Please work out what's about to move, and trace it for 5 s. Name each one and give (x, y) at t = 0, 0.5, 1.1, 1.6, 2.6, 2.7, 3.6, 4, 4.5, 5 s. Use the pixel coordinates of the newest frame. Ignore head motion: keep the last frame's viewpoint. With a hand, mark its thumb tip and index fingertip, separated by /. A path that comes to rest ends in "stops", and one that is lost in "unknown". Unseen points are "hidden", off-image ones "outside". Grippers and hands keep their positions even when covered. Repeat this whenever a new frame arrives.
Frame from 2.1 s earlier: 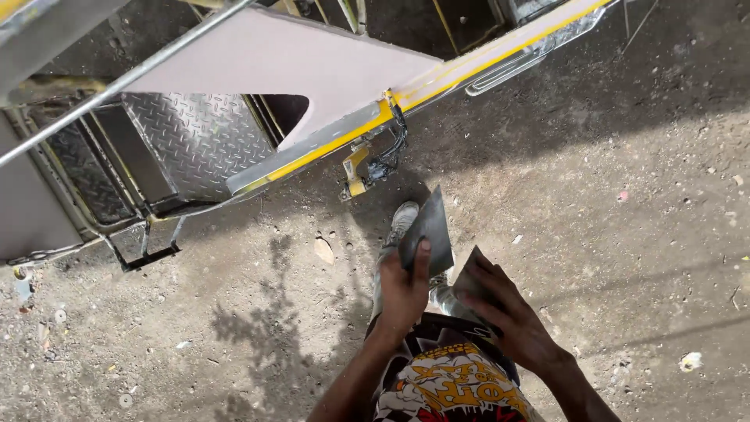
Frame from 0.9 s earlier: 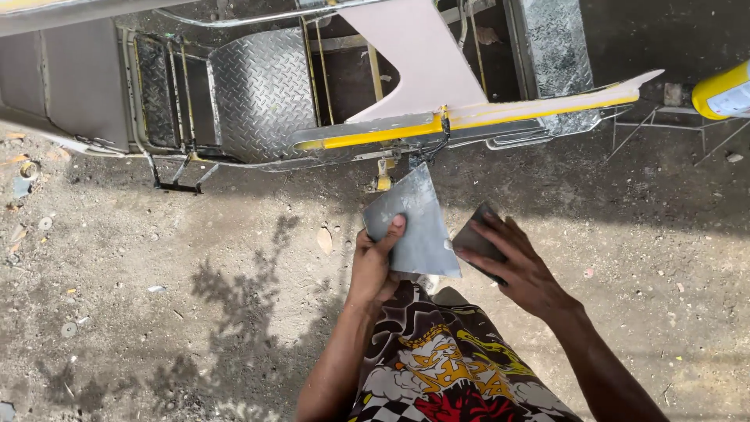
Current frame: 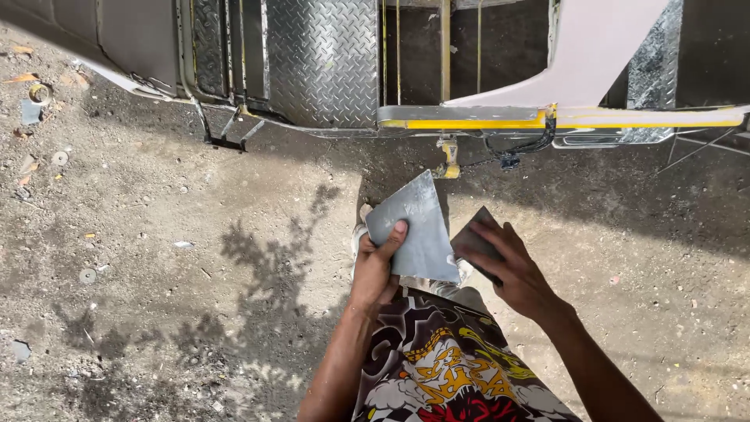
gray metal putty scraper: (415, 232) (395, 240) (353, 209) (309, 221) (303, 222) (300, 221) (326, 209) (343, 219) (325, 230) (321, 215)
gray metal putty scraper with dark grip: (480, 241) (435, 198) (379, 181) (325, 190) (317, 195) (315, 194) (339, 177) (379, 195) (385, 120) (386, 143)
left hand: (400, 225)/(408, 226) (380, 229)/(390, 231) (341, 201)/(350, 201) (301, 218)/(311, 233) (294, 219)/(307, 233) (292, 217)/(305, 229) (312, 208)/(322, 210) (335, 218)/(347, 226) (318, 228)/(328, 234) (313, 213)/(327, 226)
right hand: (486, 270)/(458, 250) (443, 203)/(455, 186) (390, 238)/(369, 222) (376, 153)/(371, 118) (386, 138)/(372, 104) (388, 139)/(371, 105) (387, 269)/(379, 257) (392, 183)/(373, 182) (375, 125)/(382, 110) (376, 152)/(385, 139)

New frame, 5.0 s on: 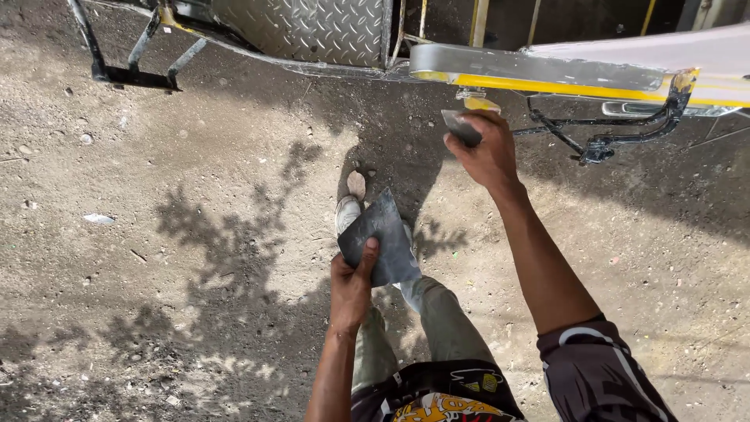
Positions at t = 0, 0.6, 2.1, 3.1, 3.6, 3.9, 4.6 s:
gray metal putty scraper: (381, 243) (429, 236) (427, 230) (382, 253) (376, 255) stops
gray metal putty scraper with dark grip: (462, 128) (500, 228) (439, 177) (374, 206) (369, 208) stops
left hand: (372, 243)/(385, 255) (425, 240)/(425, 253) (420, 224)/(426, 226) (372, 250)/(374, 253) (364, 250)/(368, 254) stops
right hand: (446, 139)/(459, 120) (481, 262)/(482, 238) (476, 264)/(460, 246) (428, 117)/(478, 85) (435, 129)/(487, 100) (445, 124)/(504, 92) (454, 136)/(485, 97)

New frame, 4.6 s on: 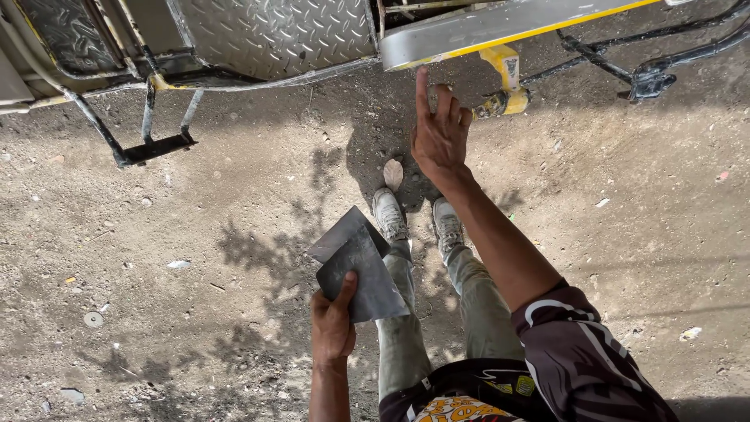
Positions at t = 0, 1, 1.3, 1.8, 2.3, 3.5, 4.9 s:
gray metal putty scraper: (364, 278) (359, 273) (359, 271) (357, 268) (420, 315) outside outside
gray metal putty scraper with dark grip: (347, 234) (341, 227) (340, 225) (341, 222) (391, 236) outside outside
left hand: (349, 279)/(358, 278) (346, 274)/(356, 275) (344, 273)/(355, 273) (343, 268)/(354, 263) (395, 319)/(402, 293) outside outside
right hand: (426, 121)/(438, 71) (423, 120)/(435, 66) (429, 118)/(455, 61) (415, 183)/(426, 127) (467, 306)/(457, 260) outside outside

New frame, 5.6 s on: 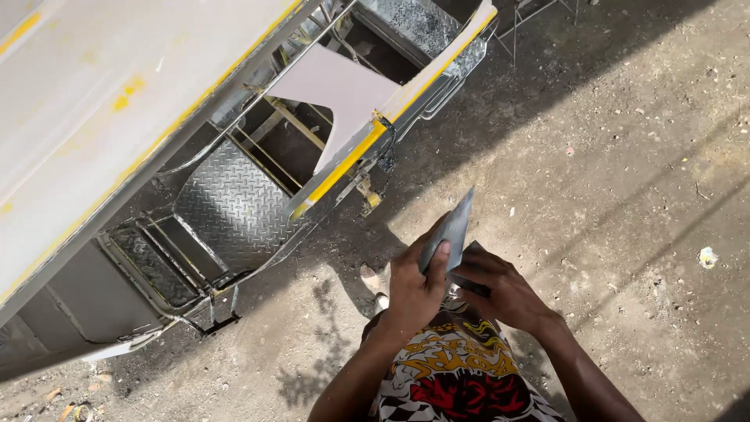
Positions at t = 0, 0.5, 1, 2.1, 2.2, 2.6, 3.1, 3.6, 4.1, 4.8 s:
gray metal putty scraper: (450, 234) (488, 227) (521, 185) (436, 179) (438, 174) (422, 178) (406, 182) (392, 193) (403, 185) (391, 194)
gray metal putty scraper with dark grip: (471, 270) (549, 236) (527, 239) (478, 184) (468, 199) (446, 164) (435, 131) (434, 154) (437, 191) (437, 172)
left hand: (445, 245)/(448, 228) (480, 222)/(479, 232) (522, 187)/(515, 181) (436, 176)/(431, 195) (438, 176)/(432, 194) (422, 175)/(420, 192) (403, 176)/(403, 186) (389, 190)/(389, 199) (394, 177)/(392, 178) (384, 188)/(382, 189)
right hand: (463, 299)/(453, 277) (534, 272)/(527, 246) (515, 257)/(505, 233) (469, 208)/(464, 180) (462, 220)/(456, 192) (439, 167)/(438, 156) (427, 135)/(433, 123) (425, 160)/(430, 147) (432, 199)/(424, 181) (432, 179)/(427, 165)

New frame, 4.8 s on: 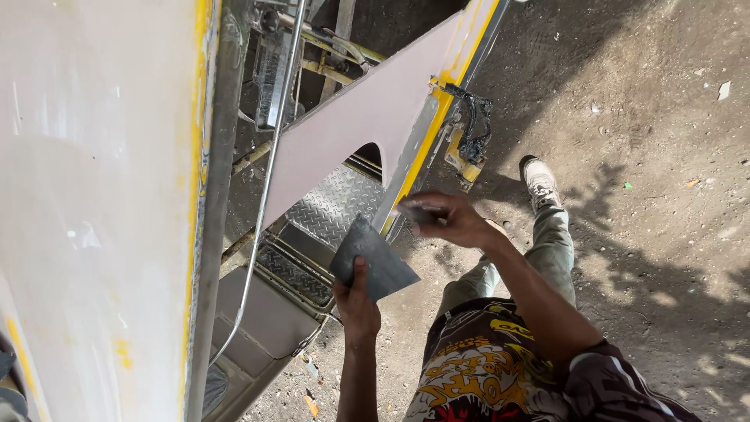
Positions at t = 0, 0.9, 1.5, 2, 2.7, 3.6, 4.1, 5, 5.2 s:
gray metal putty scraper: (373, 263) (424, 248) (404, 256) (413, 254) (413, 282) (401, 288) (397, 299) (367, 355) outside
gray metal putty scraper with dark grip: (420, 212) (457, 275) (473, 237) (469, 229) (452, 105) (418, 171) (397, 151) (444, 390) outside
left hand: (361, 264)/(362, 258) (417, 257)/(417, 246) (402, 261)/(402, 264) (410, 259)/(414, 266) (407, 279)/(413, 295) (394, 287)/(402, 298) (388, 299)/(398, 314) (361, 380)/(350, 342) outside/(337, 412)
right hand: (414, 231)/(404, 205) (457, 314)/(442, 297) (468, 272)/(450, 244) (462, 240)/(452, 222) (438, 116)/(442, 87) (410, 188)/(406, 164) (388, 162)/(387, 136) (442, 409)/(421, 382) outside

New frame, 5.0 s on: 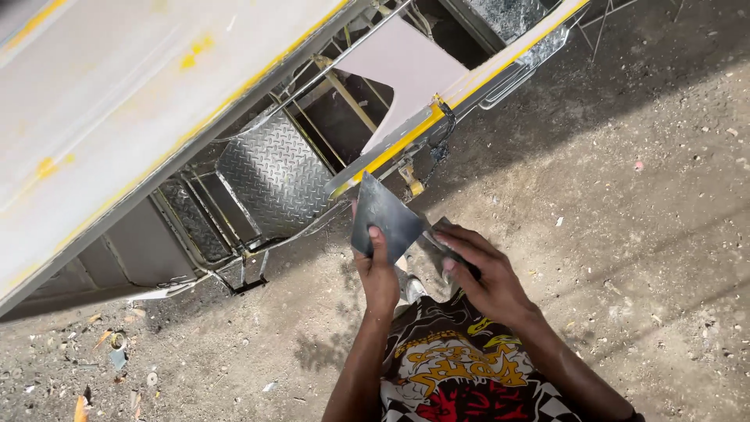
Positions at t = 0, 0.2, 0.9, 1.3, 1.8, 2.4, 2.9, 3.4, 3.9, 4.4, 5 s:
gray metal putty scraper: (384, 220) (395, 223) (438, 191) (453, 187) (439, 145) (429, 151) (390, 177) (390, 212) (420, 246) (372, 232) (395, 231)
gray metal putty scraper with dark grip: (450, 249) (423, 271) (485, 188) (502, 165) (538, 114) (461, 186) (463, 222) (424, 195) (428, 198) (418, 243) (415, 207)
left hand: (376, 231)/(367, 214) (394, 250)/(380, 209) (426, 181)/(439, 189) (447, 150)/(443, 161) (414, 147)/(426, 136) (423, 191)/(410, 136) (406, 208)/(360, 180) (379, 228)/(381, 202) (371, 227)/(401, 209) (363, 293)/(355, 213) (387, 268)/(360, 205)
right hand: (440, 267)/(432, 240) (412, 286)/(407, 258) (474, 234)/(462, 213) (499, 212)/(481, 192) (534, 151)/(513, 111) (473, 204)/(444, 178) (470, 221)/(431, 199) (451, 201)/(418, 221) (460, 192)/(425, 224) (441, 236)/(391, 237) (433, 209)/(385, 202)

